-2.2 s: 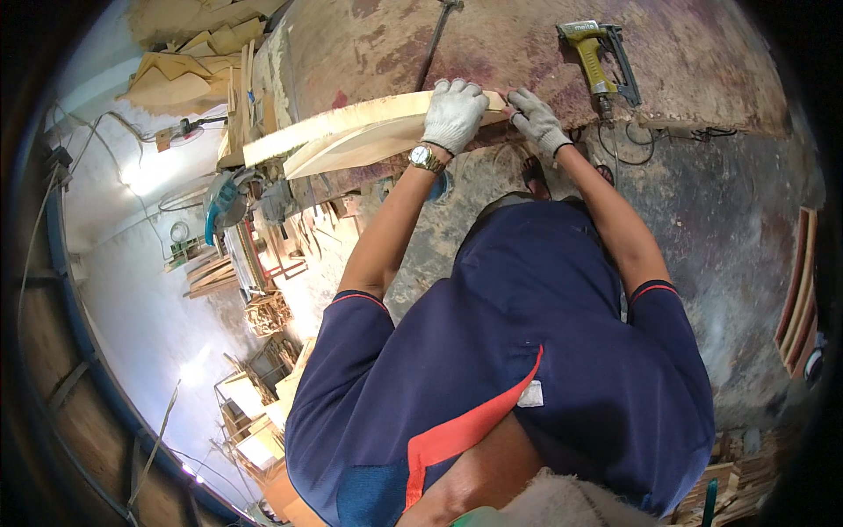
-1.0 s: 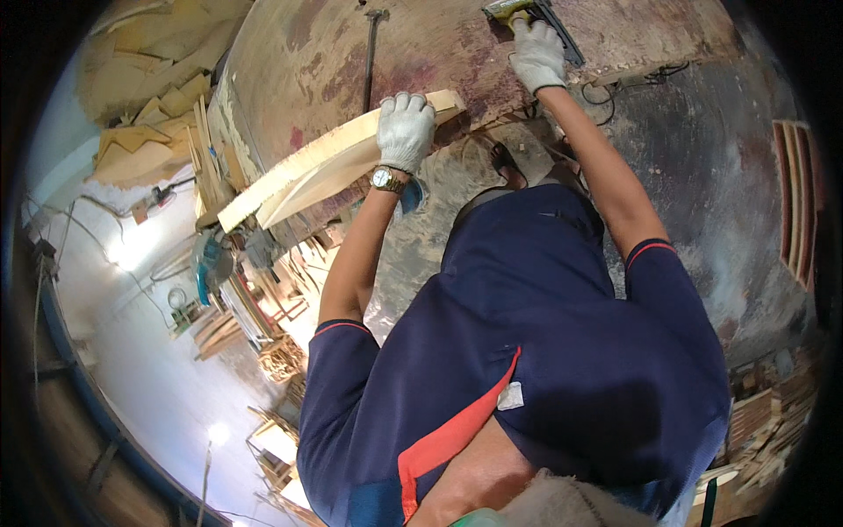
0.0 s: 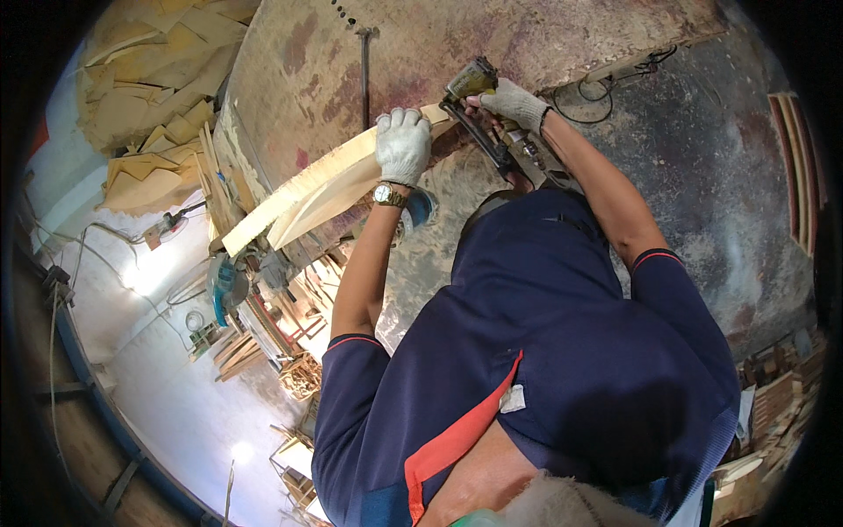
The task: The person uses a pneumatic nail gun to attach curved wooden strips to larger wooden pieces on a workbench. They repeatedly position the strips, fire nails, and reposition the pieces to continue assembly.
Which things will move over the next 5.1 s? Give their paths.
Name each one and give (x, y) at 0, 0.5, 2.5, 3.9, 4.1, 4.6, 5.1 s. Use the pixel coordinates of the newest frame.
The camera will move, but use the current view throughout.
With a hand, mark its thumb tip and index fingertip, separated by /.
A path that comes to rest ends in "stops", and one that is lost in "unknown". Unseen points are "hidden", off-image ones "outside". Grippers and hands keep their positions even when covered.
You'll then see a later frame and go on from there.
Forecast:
yellow pneumatic nail gun: (481, 108) (484, 116) (444, 119) (462, 123) (456, 123) (432, 133) (416, 131)
long thin wooden strip: (333, 165) (333, 164) (330, 170) (334, 163) (330, 166) (323, 171) (321, 176)
left hand: (426, 136)/(423, 126) (425, 132)/(423, 127) (379, 157)/(363, 141) (379, 147)/(358, 145) (374, 152)/(357, 143) (348, 166)/(341, 150) (351, 166)/(345, 150)
right hand: (465, 100)/(470, 109) (473, 107)/(481, 119) (430, 110)/(442, 114) (451, 116)/(458, 121) (449, 116)/(453, 118) (430, 127)/(433, 126) (414, 121)/(414, 121)

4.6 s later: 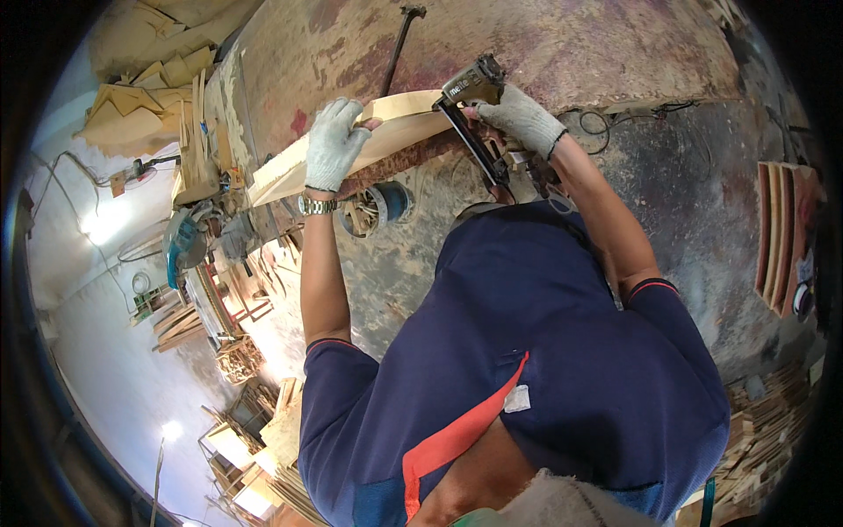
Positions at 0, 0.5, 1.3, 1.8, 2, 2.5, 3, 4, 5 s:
yellow pneumatic nail gun: (477, 111) (463, 103) (465, 114) (437, 115) (434, 116) (436, 108) (453, 108) (478, 154) (526, 156)
large curved wooden panel: (345, 145) (341, 148) (344, 148) (340, 153) (339, 154) (339, 157) (346, 151) (368, 178) (367, 190)
long thin wooden strip: (337, 126) (333, 131) (333, 127) (329, 132) (328, 133) (326, 132) (314, 128) (366, 215) (375, 230)
left hand: (365, 127)/(363, 109) (368, 128)/(367, 110) (358, 137)/(343, 113) (355, 137)/(342, 117) (355, 138)/(343, 117) (347, 135)/(340, 114) (380, 62)/(381, 50) (417, 211)/(400, 179) (434, 205)/(407, 193)
right hand: (464, 109)/(463, 110) (452, 98)/(448, 99) (458, 110)/(453, 104) (447, 119)/(441, 111) (444, 120)/(443, 112) (452, 109)/(451, 107) (476, 97)/(460, 82) (503, 186)/(505, 165) (528, 190)/(532, 181)

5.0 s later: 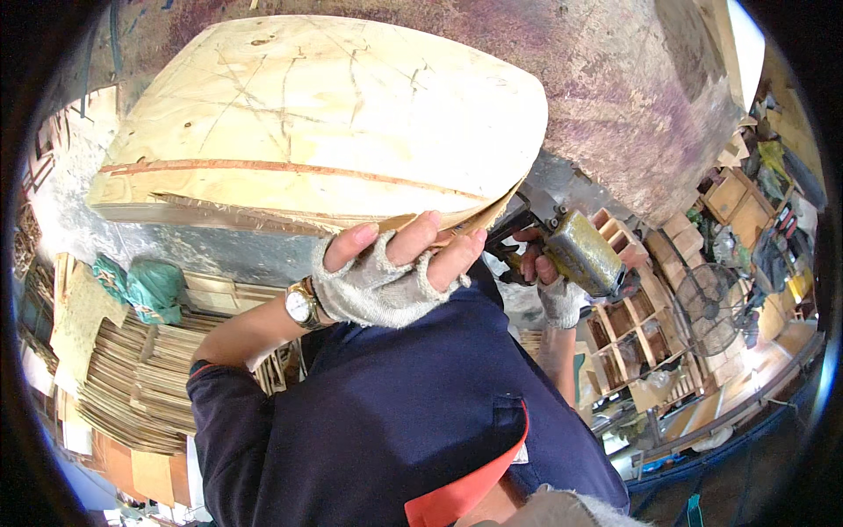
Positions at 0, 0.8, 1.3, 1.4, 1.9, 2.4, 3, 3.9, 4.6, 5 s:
yellow pneumatic nail gun: (564, 248) (602, 152) (607, 153) (607, 156) (615, 160) (605, 165) (601, 168) (604, 107) stops
large curved wooden panel: (329, 125) (346, 47) (338, 43) (336, 43) (331, 38) (321, 38) (324, 29) (336, 171) (355, 55) (327, 83)
long thin wooden strip: (329, 221) (358, 23) (350, 20) (347, 20) (341, 15) (336, 12) (338, 8) (428, 17) (370, 46) (319, 151)
short thin wooden strip: hidden hidden hidden hidden hidden hidden hidden hidden (637, 68) (582, 79)
left hand: (458, 243)/(460, 238) (481, 99)/(515, 26) (494, 98)/(507, 27) (497, 99)/(512, 27) (503, 98)/(521, 31) (495, 92)/(528, 30) (506, 95)/(526, 31) (564, 150)/(651, 153) (327, 18)/outside (217, 128)/(182, 119)
right hand: (534, 260)/(527, 234) (596, 149)/(582, 130) (605, 147)/(587, 120) (606, 148)/(588, 120) (612, 156)/(598, 118) (588, 168)/(585, 136) (585, 169)/(588, 140) (477, 56)/(511, 13) (572, 98)/(571, 78) (580, 132)/(569, 120)

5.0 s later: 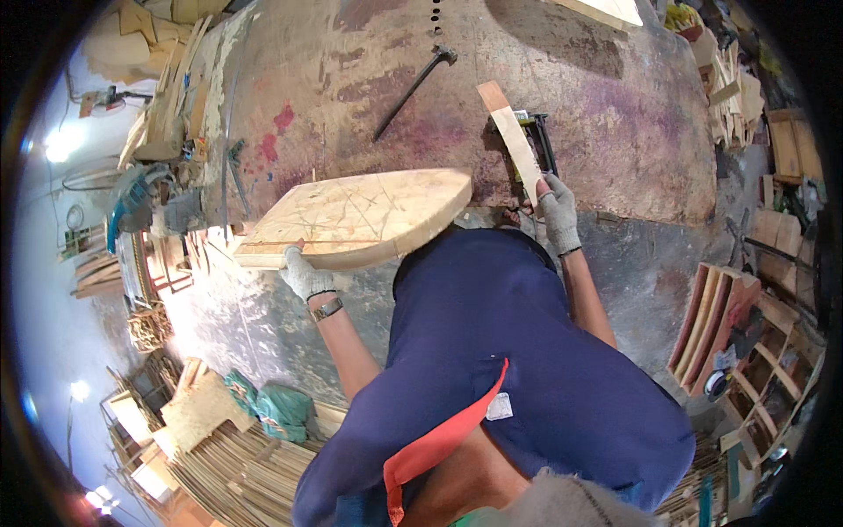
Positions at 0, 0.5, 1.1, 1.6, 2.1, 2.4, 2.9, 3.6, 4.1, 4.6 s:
yellow pneumatic nail gun: (532, 148) (532, 148) (532, 148) (532, 148) (532, 148) (532, 148) (532, 148) (532, 148) (530, 143) (516, 142)
large curved wooden panel: (356, 215) (305, 155) (359, 157) (375, 159) (351, 164) (347, 161) (351, 160) (344, 162) stops
short thin wooden strip: (512, 138) (513, 133) (494, 148) (408, 133) (391, 153) (399, 153) (389, 149) (387, 150) (397, 150) (395, 151)
left hand: (297, 237)/(284, 236) (274, 168)/(256, 141) (298, 183)/(307, 144) (355, 171)/(368, 118) (443, 168)/(442, 151) (415, 165)/(412, 155) (415, 162)/(412, 145) (420, 162)/(416, 155) stops
right hand: (538, 178)/(532, 176) (550, 178)/(546, 170) (527, 191)/(520, 184) (448, 148)/(442, 147) (420, 147)/(415, 138) (440, 150)/(432, 135) (427, 167)/(424, 147) (426, 168)/(427, 148) (491, 149)/(504, 136) (493, 142)/(500, 132)

